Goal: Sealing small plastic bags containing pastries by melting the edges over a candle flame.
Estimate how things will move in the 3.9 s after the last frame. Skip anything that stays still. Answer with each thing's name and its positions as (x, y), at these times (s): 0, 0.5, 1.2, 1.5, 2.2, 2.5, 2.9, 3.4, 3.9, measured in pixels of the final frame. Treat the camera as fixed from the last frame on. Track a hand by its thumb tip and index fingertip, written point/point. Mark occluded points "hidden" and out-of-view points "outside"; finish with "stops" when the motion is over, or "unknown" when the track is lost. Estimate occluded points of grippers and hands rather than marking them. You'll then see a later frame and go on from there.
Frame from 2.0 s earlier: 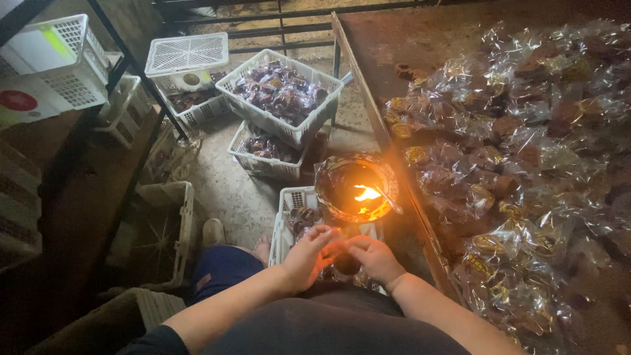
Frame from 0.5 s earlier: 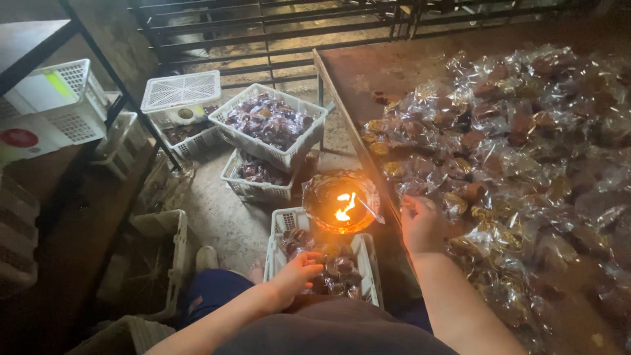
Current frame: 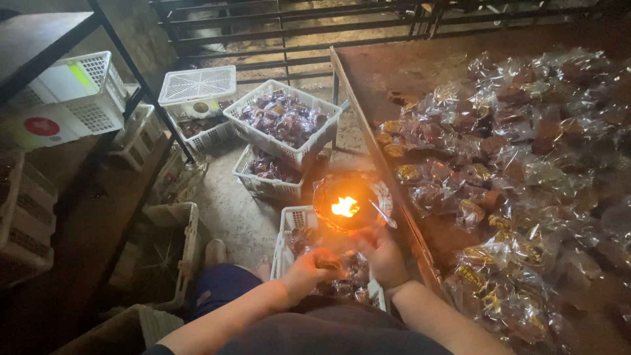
pastry in clear plastic bag: (335, 260) (340, 260) (369, 243) (347, 264) (343, 264) hidden hidden hidden hidden
left hand: (344, 275)/(341, 264) (337, 252)/(339, 255) (325, 248)/(323, 245) (344, 271)/(342, 261) (330, 277)/(337, 259) (328, 267)/(326, 255) (334, 269)/(336, 263) stops
right hand: (352, 240)/(355, 230) (343, 253)/(340, 253) (367, 230)/(371, 235) (349, 241)/(352, 256) (355, 245)/(354, 239) (427, 218)/(450, 213) (434, 218)/(443, 213) (429, 222)/(438, 217) (433, 222)/(453, 212)

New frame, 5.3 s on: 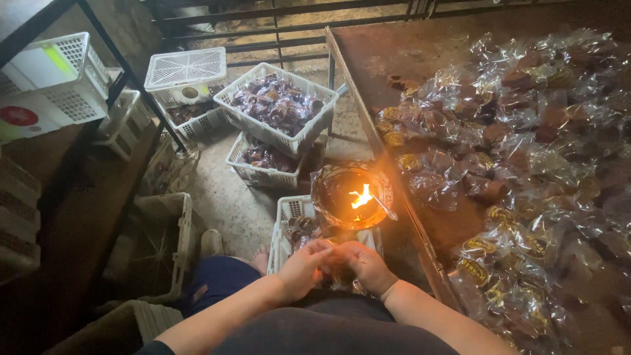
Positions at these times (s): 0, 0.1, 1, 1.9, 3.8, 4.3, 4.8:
bunch of bagged pastries: hidden hidden hidden hidden (529, 250) (514, 228) hidden
left hand: (333, 250)/(332, 252) (325, 243)/(322, 249) (337, 269)/(335, 251) (267, 276)/(264, 258) unknown
right hand: (340, 252)/(333, 256) (333, 261)/(331, 262) (339, 240)/(340, 245) (341, 273)/(337, 265) (546, 248)/(558, 234) (537, 234)/(540, 238) (438, 228)/(446, 229)

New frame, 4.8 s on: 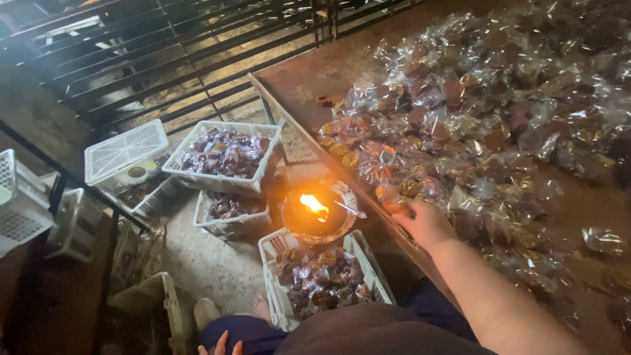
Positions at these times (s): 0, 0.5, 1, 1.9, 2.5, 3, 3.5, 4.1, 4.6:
pastry in clear plastic bag: (396, 203) (349, 201) (322, 262) (338, 240) (331, 264) hidden hidden hidden hidden
pastry in clear plastic bag: hidden hidden hidden hidden hidden hidden (384, 192) (321, 261) (322, 256)
left hand: (239, 338)/(224, 330) (246, 321)/(226, 307) (311, 246)/(311, 243) (301, 250)/(301, 247) (329, 265)/(325, 259) (314, 275)/(305, 266) (316, 267)/(315, 259) (323, 266)/(321, 252) (320, 263)/(311, 254)
right hand: (392, 214)/(400, 212) (348, 205)/(344, 188) (313, 256)/(313, 252) (331, 227)/(339, 228) (324, 256)/(332, 253) (373, 204)/(385, 194) (374, 203)/(391, 199) (323, 264)/(320, 241) (332, 236)/(337, 235)

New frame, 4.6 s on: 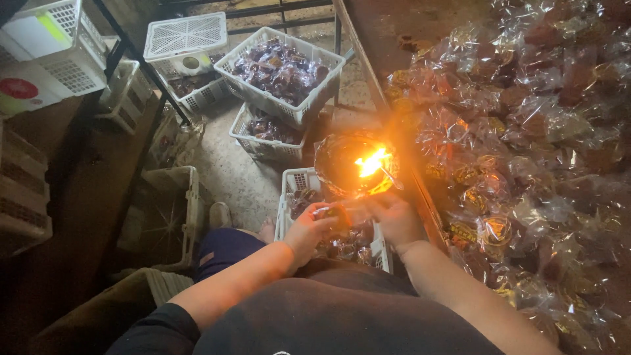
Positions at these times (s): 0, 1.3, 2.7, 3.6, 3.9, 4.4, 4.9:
pastry in clear plastic bag: (343, 215) (369, 210) hidden hidden hidden hidden hidden
pastry in clear plastic bag: hidden hidden (447, 175) (346, 227) (348, 236) (362, 212) (349, 222)
left hand: (339, 221)/(333, 208) (329, 204)/(328, 203) (332, 229)/(328, 213) (348, 224)/(345, 211) (351, 223)/(348, 220) (321, 201)/(320, 203) (351, 233)/(344, 215)
right hand: (362, 200)/(367, 200) (369, 194)/(372, 198) (413, 178)/(436, 166) (340, 217)/(342, 205) (345, 215)/(352, 211) (361, 200)/(363, 199) (347, 201)/(348, 213)

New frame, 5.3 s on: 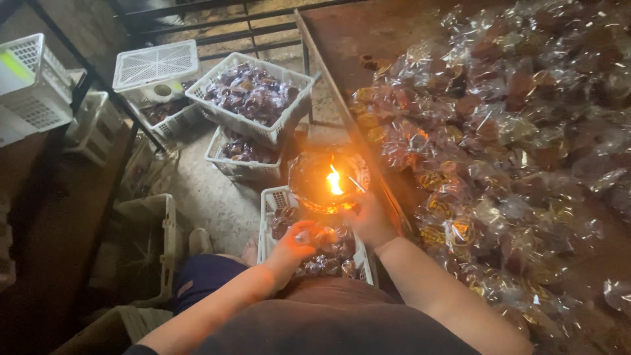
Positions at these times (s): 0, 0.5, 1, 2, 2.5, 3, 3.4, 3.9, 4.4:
pastry in clear plastic bag: (432, 180) (412, 181) (369, 189) (322, 250) (338, 226) (323, 230) (319, 238) hidden hidden
left hand: (313, 255)/(315, 225) (312, 245)/(317, 239) (313, 237)/(313, 227) (320, 234)/(322, 236) (306, 226)/(303, 221) (323, 241)/(315, 229) (316, 247)/(320, 233) (307, 245)/(311, 238) (310, 243)/(314, 237)
right hand: (338, 209)/(341, 202) (402, 191)/(419, 164) (354, 188)/(365, 179) (322, 236)/(330, 227) (333, 211)/(340, 217) (325, 214)/(326, 220) (319, 234)/(325, 221) (390, 191)/(405, 190) (407, 199)/(395, 183)

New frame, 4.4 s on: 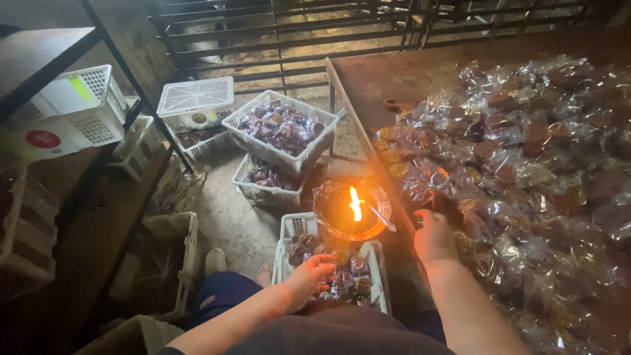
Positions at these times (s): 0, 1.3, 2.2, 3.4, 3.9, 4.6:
pastry in clear plastic bag: (426, 219) (344, 282) (365, 249) hidden hidden hidden
pastry in clear plastic bag: hidden hidden hidden hidden (476, 206) (342, 259)
left hand: (333, 266)/(336, 261) (337, 258)/(335, 266) (319, 247)/(318, 251) (325, 274)/(323, 262) (324, 272)/(327, 266) (339, 257)/(347, 244)
right hand: (429, 231)/(417, 215) (341, 261)/(340, 268) (362, 237)/(369, 240) (428, 217)/(443, 210) (470, 214)/(468, 211) (367, 246)/(364, 252)

